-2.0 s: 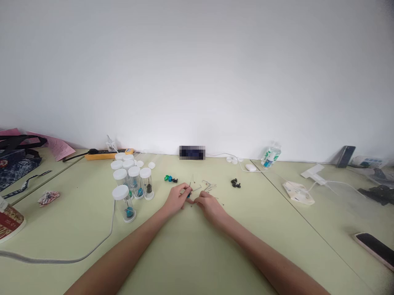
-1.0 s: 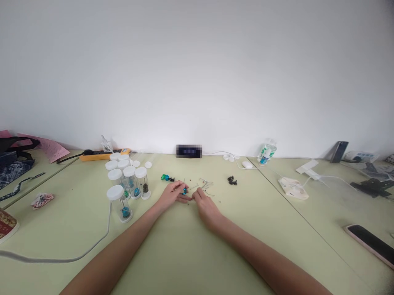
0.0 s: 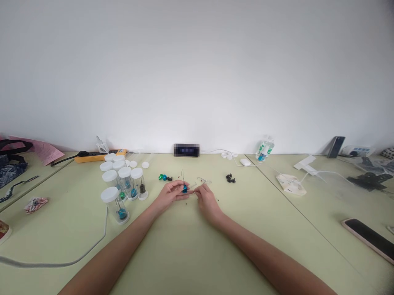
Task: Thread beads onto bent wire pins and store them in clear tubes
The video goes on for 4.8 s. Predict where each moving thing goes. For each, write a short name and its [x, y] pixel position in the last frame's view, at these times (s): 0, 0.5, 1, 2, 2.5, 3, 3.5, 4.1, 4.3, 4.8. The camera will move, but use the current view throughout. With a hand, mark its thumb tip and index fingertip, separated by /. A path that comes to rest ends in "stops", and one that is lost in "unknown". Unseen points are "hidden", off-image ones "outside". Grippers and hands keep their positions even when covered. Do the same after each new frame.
left hand: [184, 186]/[188, 186] [186, 187]/[187, 187] [190, 195]/[186, 191] stops

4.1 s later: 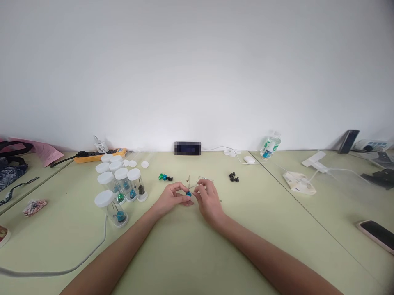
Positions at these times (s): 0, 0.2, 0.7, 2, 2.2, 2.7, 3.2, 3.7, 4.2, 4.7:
right hand: [197, 191]/[195, 194] [196, 193]/[195, 194] [198, 192]/[196, 196] [196, 192]/[196, 197] [199, 192]/[195, 196] [196, 193]/[192, 194] [197, 193]/[194, 196] [196, 192]/[195, 198] [195, 195]/[193, 200] [192, 195]/[193, 203]

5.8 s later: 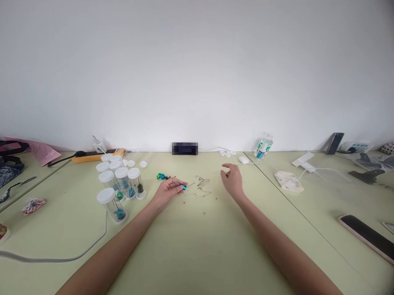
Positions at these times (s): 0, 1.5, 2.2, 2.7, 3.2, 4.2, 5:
teal bead piece with wire pins: [184, 188] [193, 201] [195, 205] [196, 202] stops
small black knob bead: hidden [201, 210] [202, 207] [203, 203] stops
left hand: [183, 186]/[183, 185] [190, 202]/[189, 197] [192, 206]/[191, 202] [194, 204]/[189, 203] [194, 202]/[189, 201] [194, 202]/[189, 201] [194, 201]/[192, 198]
right hand: [223, 172]/[222, 167] [199, 212]/[200, 212] [201, 212]/[201, 207] [204, 203]/[205, 202] [205, 200]/[205, 199] [204, 200]/[202, 202] [203, 204]/[200, 201]

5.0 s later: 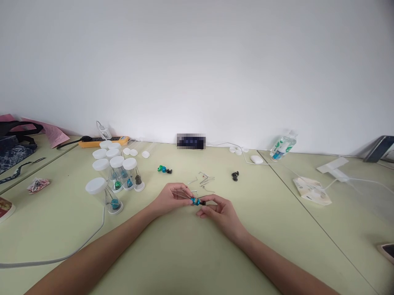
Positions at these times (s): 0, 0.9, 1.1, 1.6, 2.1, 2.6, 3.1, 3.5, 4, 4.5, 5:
left hand: [193, 203]/[191, 198] [195, 204]/[199, 197] [196, 207]/[197, 198] [196, 206]/[198, 200] [195, 205]/[197, 199] [196, 208]/[198, 201] [196, 208]/[198, 202] [196, 209]/[199, 202] [196, 208]/[197, 201] [196, 208]/[198, 202] [197, 211]/[200, 205]
right hand: [203, 207]/[201, 202] [206, 206]/[206, 199] [205, 207]/[204, 201] [206, 203]/[204, 202] [205, 204]/[203, 201] [207, 201]/[204, 210] [205, 203]/[202, 205] [204, 204]/[202, 209] [204, 205]/[203, 210] [204, 204]/[201, 208] [206, 201]/[202, 215]

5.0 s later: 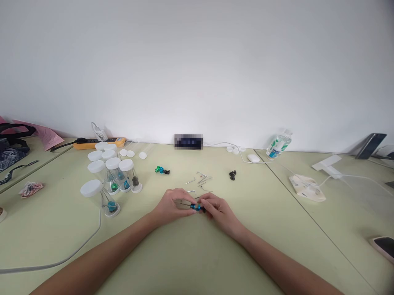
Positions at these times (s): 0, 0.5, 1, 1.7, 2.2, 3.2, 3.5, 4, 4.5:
right hand: [203, 200]/[200, 215] [201, 204]/[199, 207] [203, 201]/[201, 214] [203, 202]/[200, 212] [201, 204]/[200, 208] [201, 204]/[201, 209] [200, 206]/[200, 206] [202, 201]/[201, 213] [202, 202]/[201, 211]

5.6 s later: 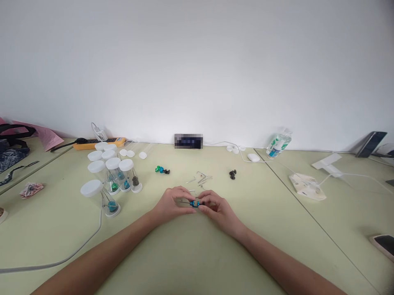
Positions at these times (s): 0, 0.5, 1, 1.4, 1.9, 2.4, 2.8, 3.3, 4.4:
right hand: [201, 205]/[198, 207] [202, 203]/[201, 214] [201, 205]/[200, 207] [203, 201]/[202, 217] [202, 203]/[202, 210] [203, 201]/[202, 213] [202, 201]/[203, 213] [203, 201]/[203, 214] [202, 202]/[201, 211]

